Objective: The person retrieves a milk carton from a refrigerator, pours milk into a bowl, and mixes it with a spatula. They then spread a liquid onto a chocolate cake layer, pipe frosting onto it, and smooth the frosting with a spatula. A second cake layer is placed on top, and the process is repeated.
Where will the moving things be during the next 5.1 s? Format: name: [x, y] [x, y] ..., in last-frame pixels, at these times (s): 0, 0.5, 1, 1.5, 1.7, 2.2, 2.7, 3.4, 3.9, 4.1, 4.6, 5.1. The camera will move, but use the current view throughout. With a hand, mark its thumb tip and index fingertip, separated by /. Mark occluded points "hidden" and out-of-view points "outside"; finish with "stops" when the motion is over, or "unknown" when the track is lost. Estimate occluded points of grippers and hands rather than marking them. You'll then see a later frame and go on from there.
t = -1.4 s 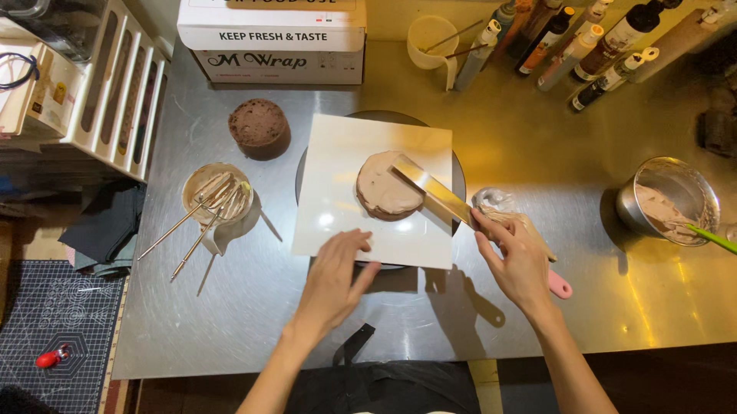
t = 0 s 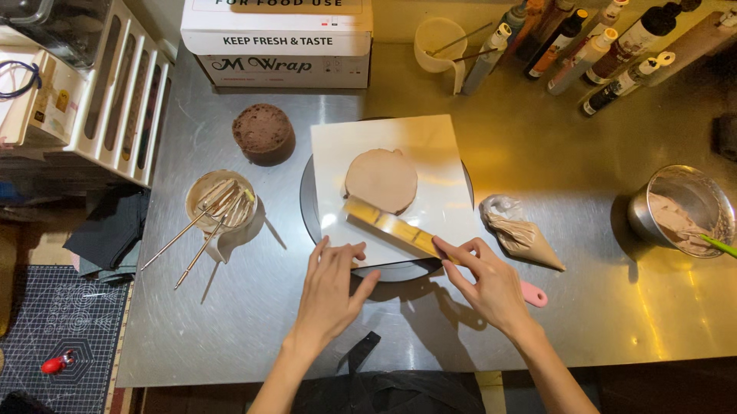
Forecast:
pink-handled offset spatula: [435, 247] [454, 234] [465, 224] [429, 263] [578, 207] [656, 195] [667, 211] stops
white square cake board: [391, 190] [381, 189] [377, 199] [386, 201] [377, 203] [380, 205] [386, 196] stops
round gray cake turntable: [387, 200] [385, 198] [381, 199] [386, 200] [374, 202] [372, 208] [376, 199] stops
frosted chocolate cake layer: [381, 183] [383, 191] [390, 193] [400, 189] [392, 187] stops
dark chocolate sponge layer: [263, 131] [263, 131] [263, 131] [263, 131] [263, 131] [263, 131] [263, 131] [259, 136] [258, 134] [260, 131] [357, 113] [390, 158]
left hand: [376, 273]/[361, 247] [359, 248]/[348, 236] [380, 273]/[369, 261] [415, 287]/[408, 273] [439, 283]/[435, 249] [476, 241]/[457, 205] [486, 229]/[463, 200] [253, 130]/[234, 140] [250, 125]/[225, 134] [252, 120]/[230, 130] [336, 99]/[323, 93] [377, 149]/[352, 139]
right hand: [448, 263]/[439, 238] [462, 251]/[457, 226] [466, 242]/[463, 218] [462, 286]/[451, 260] [580, 248]/[576, 248] [645, 218]/[656, 213] [598, 191]/[590, 181] [442, 211]/[448, 191] [442, 212]/[449, 191] [442, 212]/[448, 191] [467, 151]/[454, 141] [418, 165]/[426, 151]

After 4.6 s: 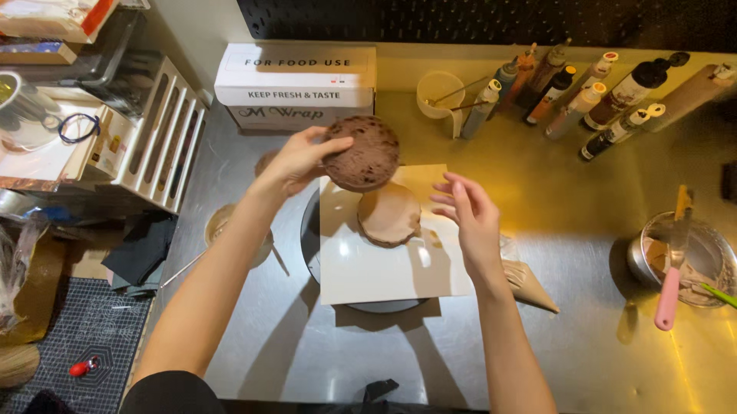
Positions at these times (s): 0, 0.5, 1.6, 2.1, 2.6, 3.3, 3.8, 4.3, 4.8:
white square cake board: [391, 239] [391, 239] [391, 239] [391, 239] [391, 239] [391, 239] [391, 239] [391, 239] [386, 216]
round gray cake turntable: [382, 237] [382, 237] [382, 237] [382, 237] [382, 237] [382, 237] [382, 237] [382, 237] [376, 220]
dark chocolate sponge layer: [360, 153] [391, 192] [439, 207] [590, 219] [394, 191] [387, 195] stops
left hand: [341, 142]/[333, 134] [379, 184]/[358, 174] [416, 205]/[400, 183] [465, 283]/[462, 266] [371, 209]/[362, 198] [369, 198]/[355, 191] [368, 201]/[349, 182] [382, 231]/[361, 187] [372, 239]/[369, 211]
right hand: [455, 190]/[446, 180] [415, 200]/[424, 187] [464, 215]/[485, 184] [590, 214]/[639, 189] [411, 186]/[423, 166] [406, 198]/[417, 184] [417, 193]/[425, 179] [423, 202]/[418, 186] [393, 236]/[386, 216]

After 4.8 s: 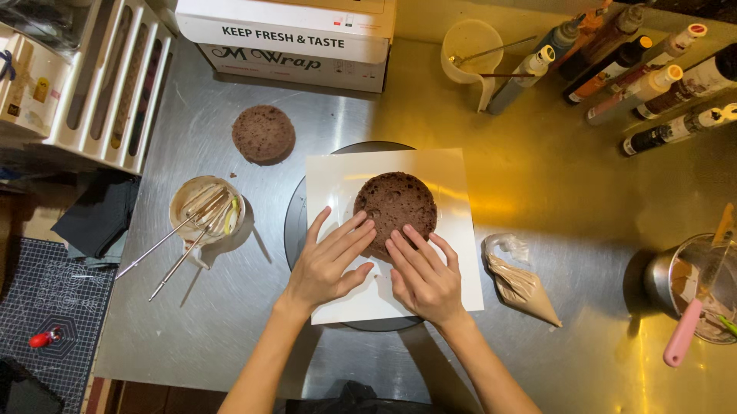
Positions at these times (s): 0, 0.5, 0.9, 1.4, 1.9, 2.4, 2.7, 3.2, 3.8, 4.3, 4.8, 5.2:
measuring cup with metal beaters: [207, 210] [207, 210] [207, 210] [207, 210] [207, 210] [202, 219] [206, 221] [324, 195] [327, 176] [286, 185] [289, 187] [306, 181]
yellow-green pastry brush: [233, 209] [233, 209] [233, 209] [233, 209] [233, 209] [233, 209] [251, 210] [462, 268] [488, 208] [437, 200] [422, 249] [465, 245]
left hand: [372, 264]/[372, 232] [372, 220]/[356, 195] [366, 215]/[354, 189] [225, 300]/[227, 280] [209, 263]/[159, 258] [145, 238]/[143, 222] [139, 248]/[147, 233] [234, 235]/[248, 226] [253, 222]/[264, 215] [208, 233]/[223, 223] [210, 236]/[225, 225] [226, 230]/[241, 221]
right hand: [398, 265]/[391, 240] [445, 206]/[435, 190] [428, 214]/[434, 192] [374, 262]/[372, 223] [385, 259]/[381, 226] [212, 237]/[243, 202] [240, 207]/[245, 211] [448, 250]/[431, 252] [499, 195]/[471, 202] [439, 194]/[424, 196] [413, 235]/[409, 238] [461, 235]/[450, 237]

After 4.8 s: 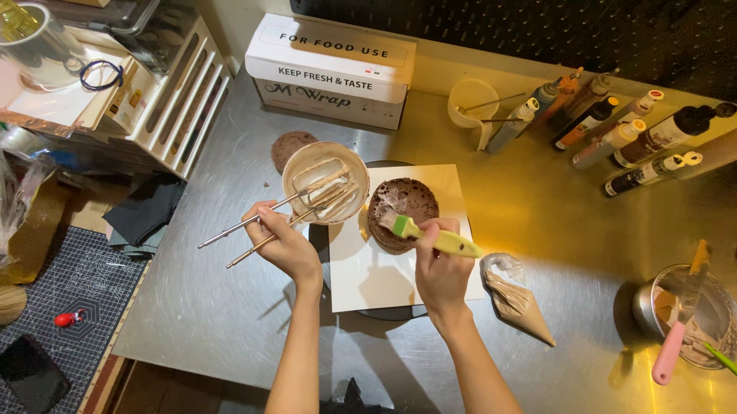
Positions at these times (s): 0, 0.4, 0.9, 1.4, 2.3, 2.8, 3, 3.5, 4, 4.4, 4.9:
measuring cup with metal beaters: [326, 183] [341, 178] [375, 175] [341, 170] [308, 177] [254, 222] [254, 224] [262, 215] stops
yellow-green pastry brush: [432, 236] [467, 234] [470, 188] [497, 192] [473, 206] [346, 223] [280, 211] [289, 186] stops
piping bag of chocolate frosting: [516, 301] [516, 301] [516, 301] [516, 301] [516, 301] [516, 301] [516, 301] [516, 301] [589, 277] [522, 204] [418, 230]
left hand: [263, 211]/[273, 207] [277, 206]/[288, 202] [332, 211]/[331, 206] [290, 202]/[295, 197] [243, 216]/[257, 210] [205, 250]/[212, 246] [209, 250]/[216, 246] [245, 259]/[228, 254] [394, 285]/[404, 277] [553, 89]/[562, 116] [417, 78]/[410, 87]
right hand: [425, 222]/[421, 227] [464, 225]/[455, 229] [469, 175]/[455, 187] [503, 179]/[483, 188] [475, 190]/[466, 199] [344, 214]/[341, 220] [265, 208]/[273, 218] [499, 292]/[493, 292] [580, 272]/[584, 267] [518, 184]/[517, 227] [438, 187]/[405, 206]

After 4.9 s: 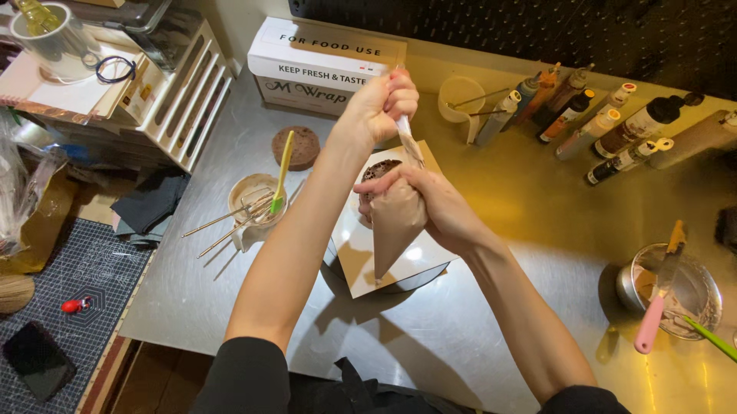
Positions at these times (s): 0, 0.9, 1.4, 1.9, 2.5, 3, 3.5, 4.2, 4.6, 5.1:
piping bag of chocolate frosting: [397, 207] [420, 149] [418, 150] [433, 142] [437, 151] [445, 150] [437, 159] [423, 130] [422, 157] [464, 160]
left hand: [400, 71]/[394, 78] [331, 202]/[330, 187] [334, 203]/[332, 188] [336, 198]/[340, 189] [336, 195]/[343, 190] [336, 195]/[344, 192] stops
right hand: [413, 162]/[384, 180] [430, 115]/[417, 140] [427, 117]/[417, 138] [446, 107]/[434, 129] [448, 118]/[436, 141] [460, 114]/[447, 134] [444, 123]/[432, 146] [425, 95]/[415, 116] [420, 122]/[412, 149] [471, 128]/[456, 146]

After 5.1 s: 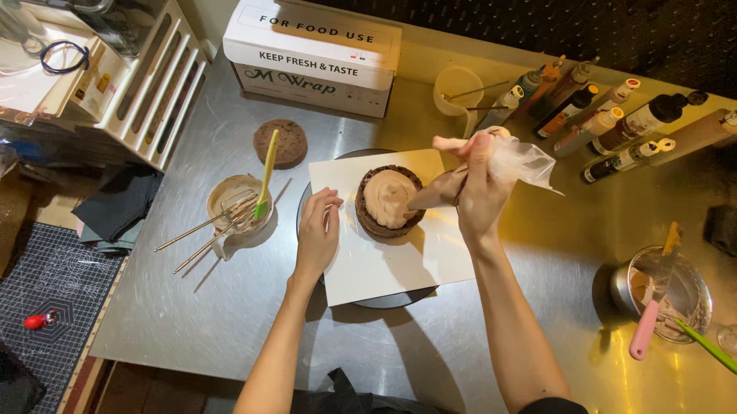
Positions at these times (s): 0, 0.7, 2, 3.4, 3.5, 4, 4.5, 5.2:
piping bag of chocolate frosting: [474, 175] [474, 156] [420, 174] [410, 122] [403, 128] [443, 133] [436, 142] [530, 296]
left hand: [334, 207]/[340, 203] [332, 206]/[340, 204] [336, 205]/[343, 203] [334, 205]/[339, 201] [334, 205]/[339, 202] [334, 206]/[340, 204] [335, 207]/[343, 204] [327, 200]/[329, 192]
right hand: [483, 139]/[464, 158] [479, 122]/[467, 142] [412, 147]/[407, 164] [400, 99]/[397, 111] [391, 108]/[389, 120] [434, 110]/[427, 117] [430, 119]/[427, 126] [489, 268]/[502, 264]

